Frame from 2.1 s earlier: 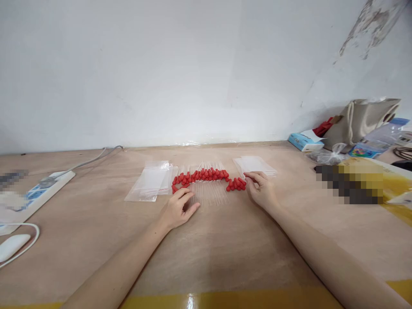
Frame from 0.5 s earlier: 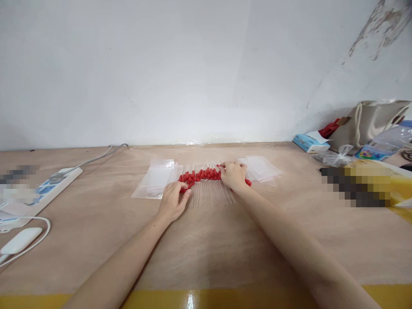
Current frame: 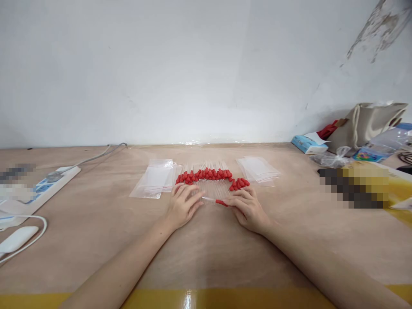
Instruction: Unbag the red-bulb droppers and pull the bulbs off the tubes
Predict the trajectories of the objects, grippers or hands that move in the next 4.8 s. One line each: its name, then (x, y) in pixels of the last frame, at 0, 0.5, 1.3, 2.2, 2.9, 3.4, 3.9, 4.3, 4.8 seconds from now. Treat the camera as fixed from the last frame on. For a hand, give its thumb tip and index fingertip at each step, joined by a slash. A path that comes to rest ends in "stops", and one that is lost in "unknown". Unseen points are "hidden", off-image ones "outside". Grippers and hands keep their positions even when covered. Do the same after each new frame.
red rubber bulb: (221, 203) (222, 207) (240, 180) hidden hidden hidden hidden hidden hidden
clear dropper tube: (209, 199) (212, 208) (198, 183) hidden hidden hidden hidden hidden hidden
red rubber bulb: hidden hidden hidden hidden (220, 173) (225, 173) (219, 199) (218, 198) (217, 203)
left hand: (199, 201)/(204, 193) (205, 207)/(208, 206) (188, 194)/(196, 184) (200, 200)/(201, 192) (200, 207)/(198, 191) (197, 199)/(199, 185) (203, 204)/(207, 198) (206, 202)/(211, 196) (205, 202)/(211, 202)
right hand: (233, 203)/(224, 202) (222, 208)/(222, 206) (245, 189)/(240, 181) (235, 181)/(239, 182) (221, 173)/(220, 175) (230, 174)/(226, 173) (229, 199)/(223, 198) (220, 200)/(216, 198) (220, 202)/(220, 202)

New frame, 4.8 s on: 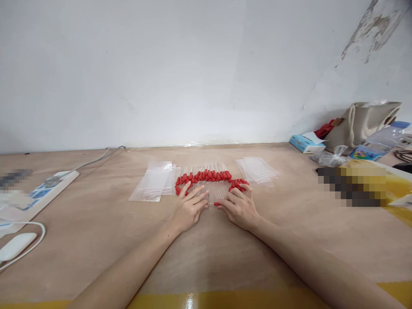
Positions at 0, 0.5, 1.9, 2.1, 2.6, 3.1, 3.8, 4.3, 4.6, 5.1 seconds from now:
red rubber bulb: (218, 204) (219, 205) (250, 180) hidden hidden hidden hidden hidden hidden hidden
red rubber bulb: hidden hidden hidden hidden (224, 174) (222, 188) (219, 202) (232, 191) (249, 175) (253, 176)
clear dropper tube: hidden hidden hidden hidden hidden (210, 182) (210, 203) (197, 195) (195, 185) (195, 190)
left hand: (205, 204)/(211, 203) (203, 204)/(209, 203) (196, 199)/(198, 194) (195, 197)/(198, 191) (196, 198)/(198, 192) (200, 199)/(200, 181) (207, 204)/(210, 202) (192, 197)/(197, 193) (191, 194)/(197, 185) (197, 200)/(197, 193)
right hand: (220, 204)/(220, 203) (226, 202)/(224, 204) (250, 177)/(250, 182) (250, 174)/(249, 178) (223, 173)/(225, 176) (228, 191)/(225, 190) (221, 203)/(218, 202) (236, 194)/(230, 190) (251, 181)/(251, 171) (254, 180)/(254, 180)

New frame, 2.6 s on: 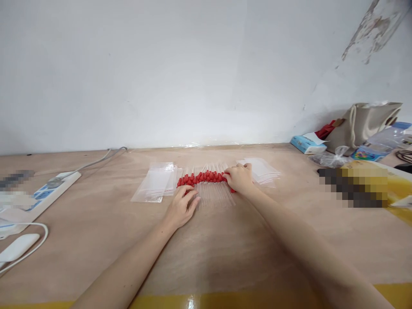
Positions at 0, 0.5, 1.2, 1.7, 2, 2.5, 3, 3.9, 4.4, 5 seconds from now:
red rubber bulb: (226, 175) (224, 189) (221, 203) (234, 192) (251, 176) (254, 177) (251, 181) hidden hidden hidden
clear dropper tube: hidden (212, 183) (212, 204) (199, 196) (197, 186) (197, 190) hidden hidden hidden hidden
red rubber bulb: hidden hidden hidden hidden hidden hidden hidden (229, 166) (217, 201) (219, 205)
left hand: (198, 199)/(200, 193) (202, 200)/(202, 182) (209, 205)/(212, 203) (194, 198)/(199, 193) (193, 194)/(199, 185) (199, 200)/(199, 194) (196, 198)/(198, 195) (195, 199)/(198, 197) (201, 201)/(208, 194) (204, 204)/(207, 204)
right hand: (225, 173)/(226, 176) (229, 191)/(227, 191) (223, 203)/(220, 202) (238, 195)/(232, 191) (253, 181)/(253, 172) (256, 181)/(256, 180) (252, 177)/(250, 179) (231, 168)/(228, 169) (227, 204)/(221, 204) (223, 205)/(222, 205)

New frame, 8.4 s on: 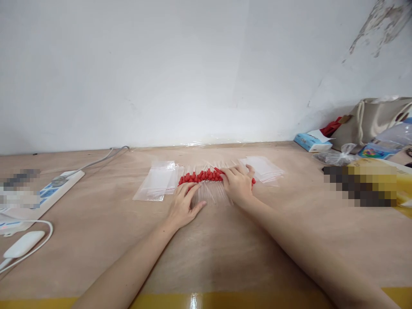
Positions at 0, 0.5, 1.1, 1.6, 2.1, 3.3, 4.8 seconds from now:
red rubber bulb: (220, 172) (223, 197) (223, 205) (225, 207) (248, 180) hidden hidden
clear dropper tube: hidden (212, 198) (214, 205) (215, 207) (195, 187) (203, 192) hidden
left hand: (204, 201)/(202, 185) (207, 202)/(211, 198) (206, 205)/(211, 204) (206, 206)/(211, 206) (187, 194)/(194, 188) (206, 199)/(207, 192) (208, 204)/(212, 203)
right hand: (223, 174)/(220, 173) (231, 199)/(225, 196) (227, 205)/(226, 205) (230, 206)/(228, 207) (249, 188)/(244, 183) (250, 171)/(251, 173) (230, 203)/(231, 204)

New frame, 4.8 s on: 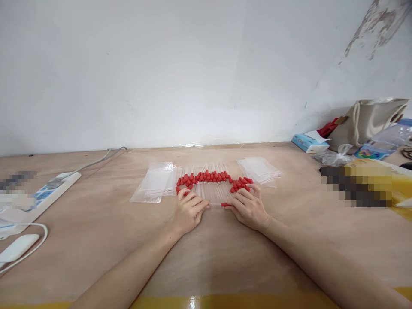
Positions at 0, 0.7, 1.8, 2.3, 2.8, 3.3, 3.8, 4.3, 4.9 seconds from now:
red rubber bulb: (225, 204) (246, 183) hidden hidden hidden hidden hidden hidden hidden
clear dropper tube: (214, 205) (198, 186) hidden hidden hidden hidden hidden hidden hidden
red rubber bulb: hidden hidden hidden hidden (228, 174) (224, 204) (233, 201) (245, 178) hidden
clear dropper tube: hidden hidden hidden hidden (216, 167) (215, 204) (201, 203) (200, 184) hidden
left hand: (206, 205)/(211, 204) (192, 195)/(198, 188) (210, 203)/(208, 198) (214, 210)/(215, 199) (203, 196)/(198, 177) (208, 205)/(210, 204) (197, 202)/(199, 203) (196, 192)/(202, 184) (210, 204)/(210, 192)
right hand: (228, 204)/(230, 205) (247, 189)/(243, 185) (242, 166)/(244, 171) (231, 178)/(235, 176) (232, 174)/(231, 174) (226, 206)/(224, 203) (237, 201)/(236, 203) (246, 182)/(243, 177) (227, 181)/(231, 184)

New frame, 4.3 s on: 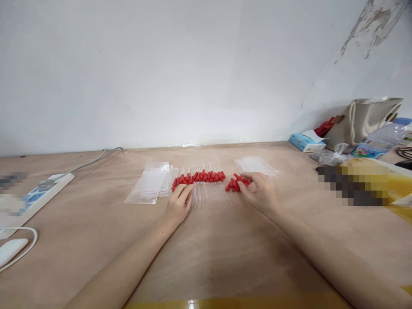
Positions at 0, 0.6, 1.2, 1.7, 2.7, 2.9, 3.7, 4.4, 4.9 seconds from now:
red rubber bulb: hidden hidden (179, 177) (185, 174) (199, 213) (189, 206) (174, 191) (165, 189) (165, 194)
clear dropper tube: hidden hidden hidden (194, 163) (209, 213) (211, 206) (215, 196) hidden hidden
left hand: (191, 193)/(197, 185) (206, 205)/(205, 193) (187, 179)/(183, 178) (183, 179)/(182, 179) (198, 214)/(197, 214) (187, 207)/(189, 208) (180, 190)/(178, 188) (173, 184)/(170, 185) (167, 183)/(162, 187)
right hand: (242, 182)/(239, 177) (223, 181)/(227, 184) (225, 198)/(227, 199) (227, 196)/(226, 192) (213, 213)/(212, 213) (219, 207)/(217, 206) (218, 196)/(219, 194) (216, 201)/(219, 196) (216, 201)/(219, 198)

